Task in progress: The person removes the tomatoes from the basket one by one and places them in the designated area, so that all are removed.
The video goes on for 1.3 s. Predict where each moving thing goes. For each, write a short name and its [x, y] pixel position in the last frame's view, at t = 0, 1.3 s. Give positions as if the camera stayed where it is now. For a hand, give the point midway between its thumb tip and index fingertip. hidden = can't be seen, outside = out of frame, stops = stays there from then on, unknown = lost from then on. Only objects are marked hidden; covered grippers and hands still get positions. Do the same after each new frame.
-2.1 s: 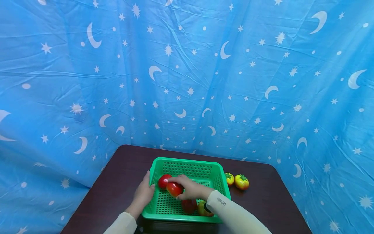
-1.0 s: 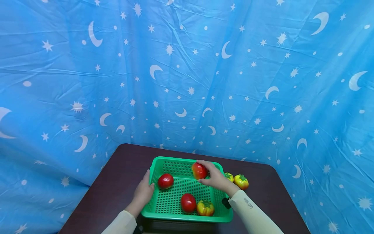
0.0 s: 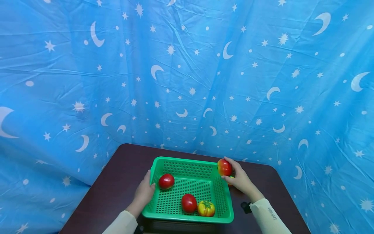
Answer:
red and yellow tomato: [225, 168] [238, 190]
right hand: [219, 168] [231, 190]

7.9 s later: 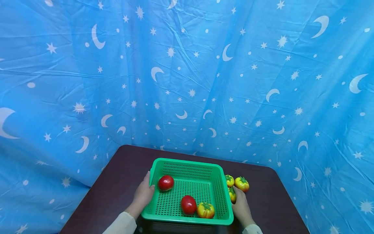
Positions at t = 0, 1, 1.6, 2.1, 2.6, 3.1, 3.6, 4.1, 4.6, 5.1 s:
right hand: [227, 193] [223, 175] [211, 169] [204, 166] [195, 170] [194, 176] [192, 185] [190, 191] [182, 184] [176, 197]

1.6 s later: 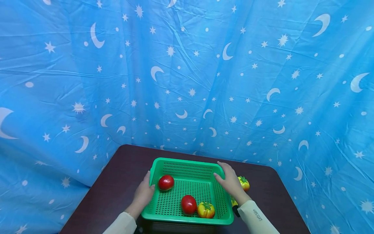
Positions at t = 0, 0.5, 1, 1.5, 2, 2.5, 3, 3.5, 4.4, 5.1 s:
right hand: [212, 169] [204, 166] [195, 170] [194, 176] [192, 185] [190, 191] [182, 184] [176, 197] [178, 204] [179, 200]

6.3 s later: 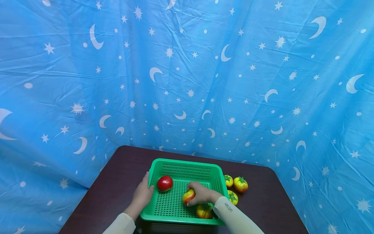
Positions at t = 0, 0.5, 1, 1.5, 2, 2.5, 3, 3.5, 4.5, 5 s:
red and yellow tomato: [189, 197] [190, 194] [199, 185] [205, 178] [218, 174] [227, 174] [237, 177] [243, 182] [246, 191] [243, 193]
right hand: [183, 199] [184, 197] [192, 186] [198, 179] [211, 174] [220, 174] [231, 177] [238, 183] [242, 193] [239, 195]

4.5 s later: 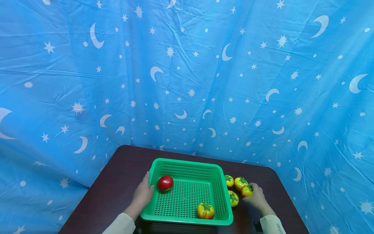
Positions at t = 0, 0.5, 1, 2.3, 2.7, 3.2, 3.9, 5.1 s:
red and yellow tomato: [247, 191] [244, 193] [243, 195] [244, 197] stops
right hand: [243, 193] [239, 195] [239, 197] [238, 199] [237, 198] [237, 195] [236, 183] [208, 167]

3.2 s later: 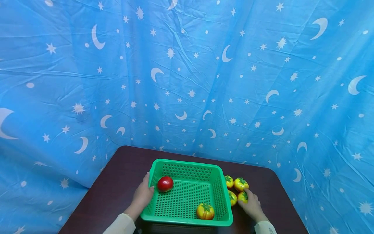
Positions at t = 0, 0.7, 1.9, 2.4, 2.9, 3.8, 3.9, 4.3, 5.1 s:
right hand: [237, 196] [236, 184] [208, 168] [196, 174] [194, 183] [190, 197] [190, 197] [190, 202] [194, 212]

